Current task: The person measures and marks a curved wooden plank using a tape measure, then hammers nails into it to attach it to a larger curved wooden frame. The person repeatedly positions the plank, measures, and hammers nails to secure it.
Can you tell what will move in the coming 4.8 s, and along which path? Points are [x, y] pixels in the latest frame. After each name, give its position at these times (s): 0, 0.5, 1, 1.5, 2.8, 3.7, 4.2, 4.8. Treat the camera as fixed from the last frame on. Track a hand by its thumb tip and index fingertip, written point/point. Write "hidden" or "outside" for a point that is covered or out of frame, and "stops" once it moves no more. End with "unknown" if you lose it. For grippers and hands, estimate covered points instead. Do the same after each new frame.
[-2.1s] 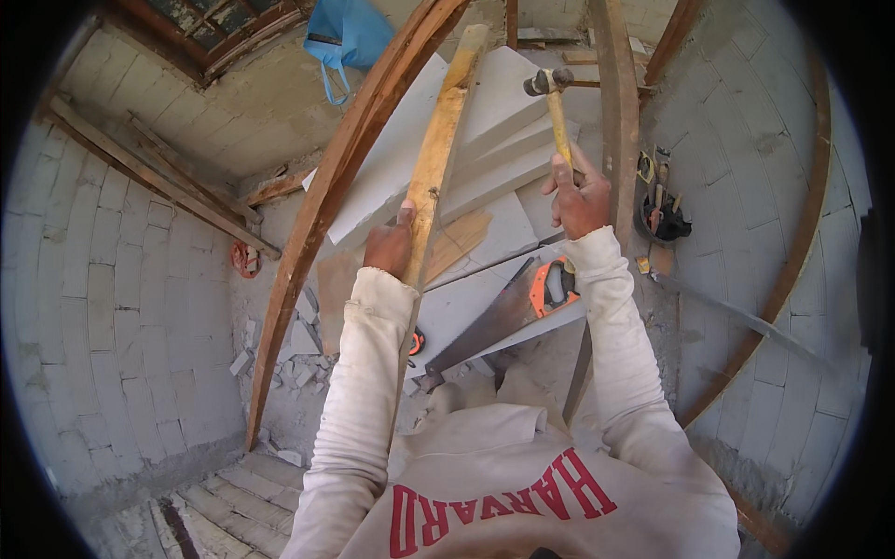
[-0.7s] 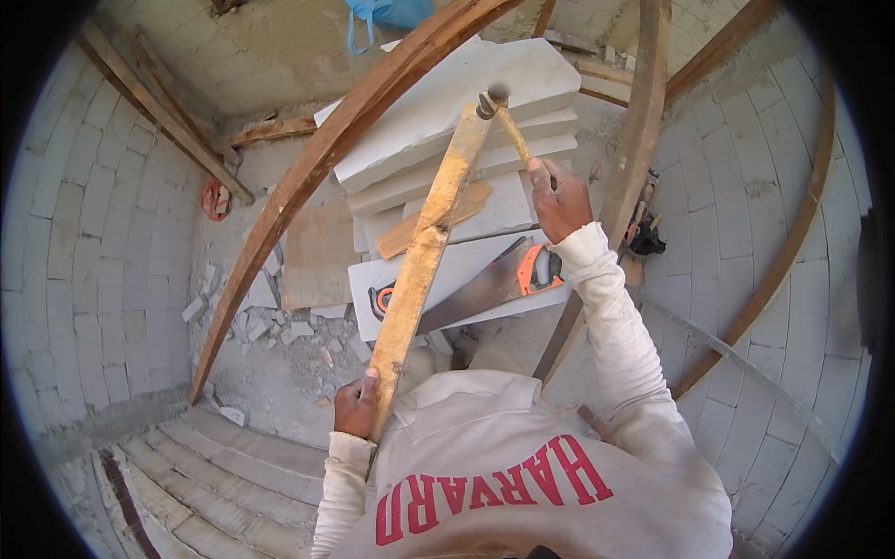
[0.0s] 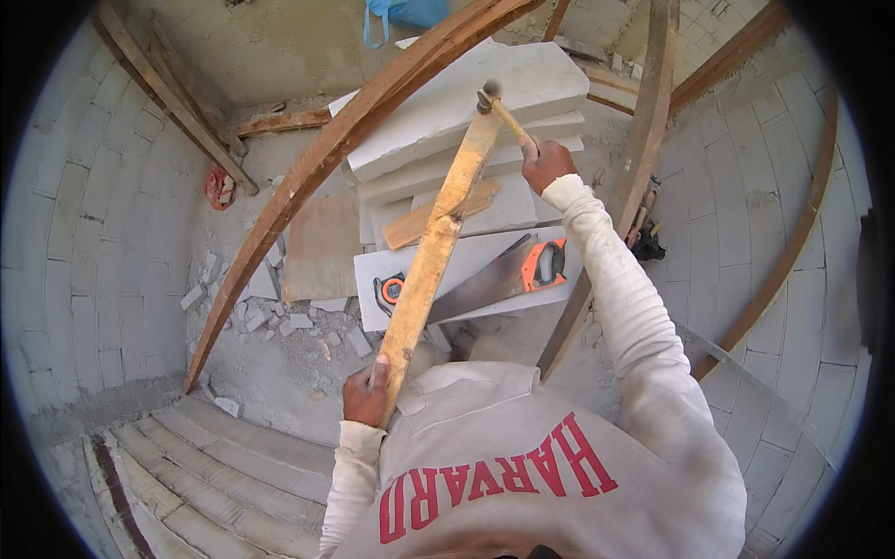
light yellow wooden plank: [429, 261] [416, 268] [447, 231] [453, 196] [277, 178] [211, 149] [250, 133] [307, 133]
yellow-handled hammer: [510, 123] [521, 244] [444, 229] stops
hand saw with orange handle: [498, 279] [498, 279] [498, 279] [498, 279] [500, 283] [483, 259] [479, 233] [479, 233]
metal pincers with red grips: [510, 252] [510, 252] [510, 252] [510, 252] [510, 252] [510, 252] [510, 252] [499, 290]
left hand: [385, 359]/[383, 381] [366, 355]/[376, 388] [375, 340]/[355, 351] [366, 334]/[366, 335] [247, 274]/[242, 267] [223, 306]/[226, 311] [233, 286]/[232, 286] [268, 241]/[254, 237]
right hand: [528, 147]/[532, 154] [521, 259]/[517, 271] [448, 239]/[446, 228] [429, 213]/[442, 197] [471, 300]/[473, 311] [495, 261]/[502, 259] [508, 265]/[514, 267] [515, 283]/[517, 277]

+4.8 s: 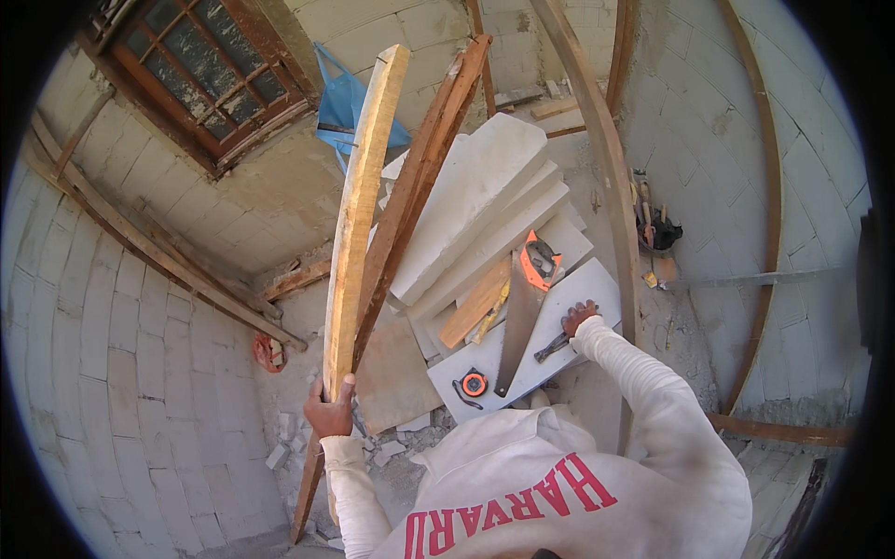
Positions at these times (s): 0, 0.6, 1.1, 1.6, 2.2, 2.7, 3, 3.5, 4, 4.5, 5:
light yellow wooden plank: [345, 279] [336, 256] [354, 275] [363, 276] [363, 280] [363, 279] [368, 274] [367, 276] [375, 270] [383, 274] [389, 272]
metal pincers with red grips: [559, 341] [547, 206] [502, 47] [472, 22] [480, 15] [461, 26] [451, 36] [450, 44] [493, 24] [501, 23] [500, 36]
left hand: [349, 378]/[334, 379] [350, 303]/[329, 312] [368, 300]/[344, 313] [372, 303]/[345, 313] [374, 303]/[347, 314] [375, 303]/[347, 315] [377, 304]/[348, 316] [376, 302]/[350, 312] [379, 309]/[350, 316] [382, 317]/[350, 318] [379, 318]/[349, 320]
right hand: [570, 329]/[570, 323] [559, 224]/[553, 210] [546, 52]/[543, 45] [503, 25]/[506, 22] outside [495, 18]/[488, 18] [485, 45]/[480, 39] [469, 41]/[479, 35] [516, 24]/[532, 23] [519, 22]/[531, 21] [515, 37]/[522, 38]

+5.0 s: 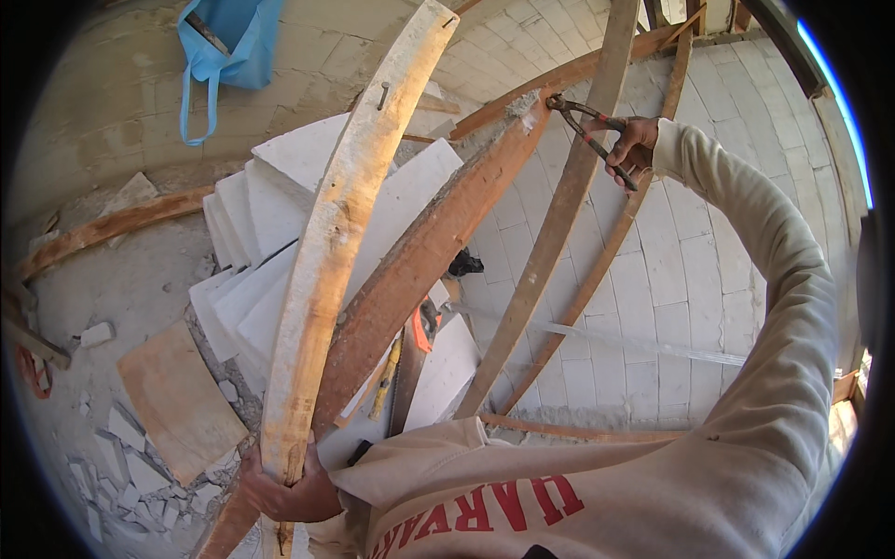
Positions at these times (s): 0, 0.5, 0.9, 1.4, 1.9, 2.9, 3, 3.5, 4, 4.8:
light yellow wooden plank: [296, 356] [313, 363] [314, 367] [297, 359] [297, 361] [271, 363] [269, 358] [202, 362] [172, 332] [298, 214]
metal pincers with red grips: [590, 133] [584, 135] [572, 139] [572, 147] [594, 125] [587, 139] [568, 151] [450, 373] [438, 387] [446, 350]
left hand: [302, 435]/[255, 447] [301, 438]/[257, 446] [304, 442]/[261, 444] [302, 428]/[261, 442] [301, 435]/[258, 446] [298, 433]/[251, 446] [298, 434]/[252, 445] [275, 427]/[227, 439] [279, 456]/[228, 461] [382, 293]/[326, 283]
right hand: [614, 163]/[589, 140] [602, 159]/[587, 156] [577, 156]/[571, 156] [571, 153]/[554, 154] [606, 132]/[595, 144] [599, 145]/[585, 146] [572, 163]/[560, 161] [444, 383]/[437, 375] [433, 404]/[432, 384] [435, 363]/[443, 353]

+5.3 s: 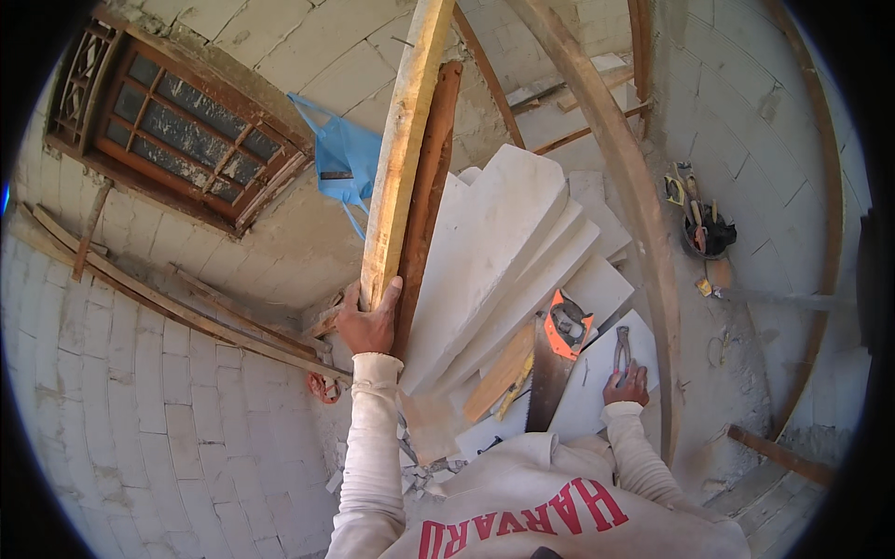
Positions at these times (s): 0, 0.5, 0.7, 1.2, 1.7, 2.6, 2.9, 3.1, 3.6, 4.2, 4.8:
light yellow wooden plank: [382, 252] [376, 252] [373, 251] [375, 247] [379, 352] stops
orange and black tape measure: [494, 449] [494, 449] [494, 449] [494, 449] [494, 449] [494, 460] [444, 478] [433, 477] [442, 496] [492, 462] [469, 468]
left hand: [399, 284]/[372, 285] [409, 288]/[372, 295] [406, 290]/[370, 297] [400, 285]/[368, 295] [404, 410]/[400, 402] [485, 454]/[496, 451] [435, 490]/[446, 466] [434, 480]/[442, 465] [433, 491]/[442, 487] [422, 521]/[436, 510] [391, 535]/[395, 531]
right hand: [621, 376]/[636, 362] [615, 380]/[632, 364] [608, 388]/[631, 363] [612, 384]/[632, 360] [585, 387]/[592, 373] [500, 476]/[475, 452] [457, 489]/[440, 468] [444, 486]/[420, 475] [450, 513]/[422, 486] [489, 461]/[502, 457] [476, 459]/[486, 452]

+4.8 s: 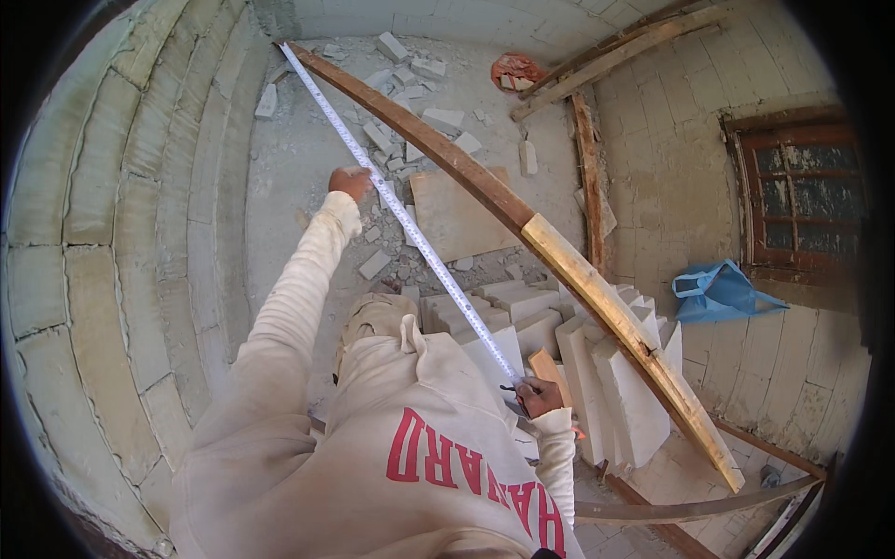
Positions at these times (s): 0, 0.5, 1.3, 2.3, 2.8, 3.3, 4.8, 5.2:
orange and black tape measure: [526, 395] [529, 384] [507, 277] [456, 206] stops
left hand: [369, 170]/[372, 174] [387, 173]/[389, 179] [370, 129]/[373, 130] [375, 125]/[377, 124] [380, 128]/[382, 124] [385, 133]/[387, 128] stops
right hand: [519, 387]/[517, 390] [526, 379]/[520, 385] [503, 266]/[502, 278] [447, 189]/[459, 206] [452, 190]/[459, 200] stops

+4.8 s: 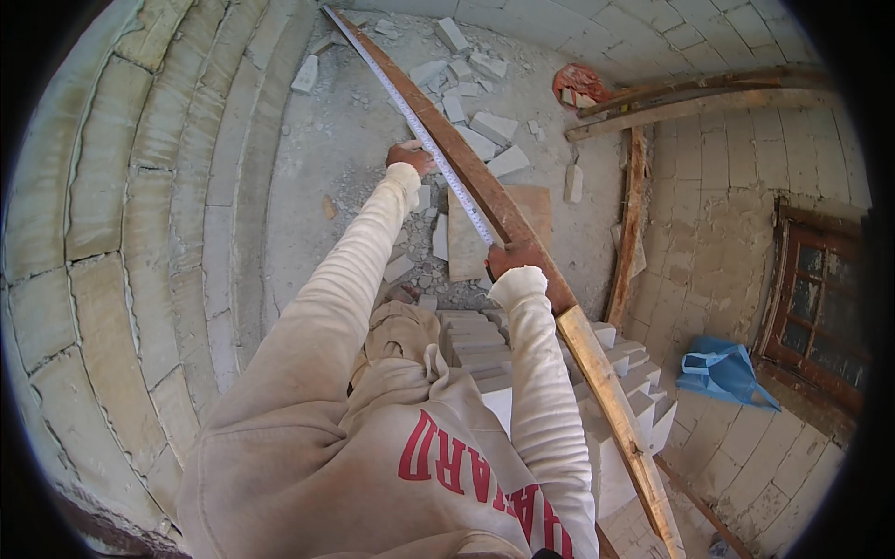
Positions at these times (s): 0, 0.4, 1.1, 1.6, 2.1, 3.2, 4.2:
orange and black tape measure: [496, 261] [498, 261] [539, 338] [605, 478] outside outside outside
left hand: [429, 155]/[425, 144] [430, 157]/[426, 146] [448, 204]/[454, 199] [464, 251]/[468, 249] [589, 497]/[600, 478] [661, 493]/[661, 488] [664, 479]/[666, 474]
right hand: [494, 251]/[500, 260] [497, 253]/[502, 261] [529, 337]/[537, 345] [602, 482]/[605, 475] outside outside outside

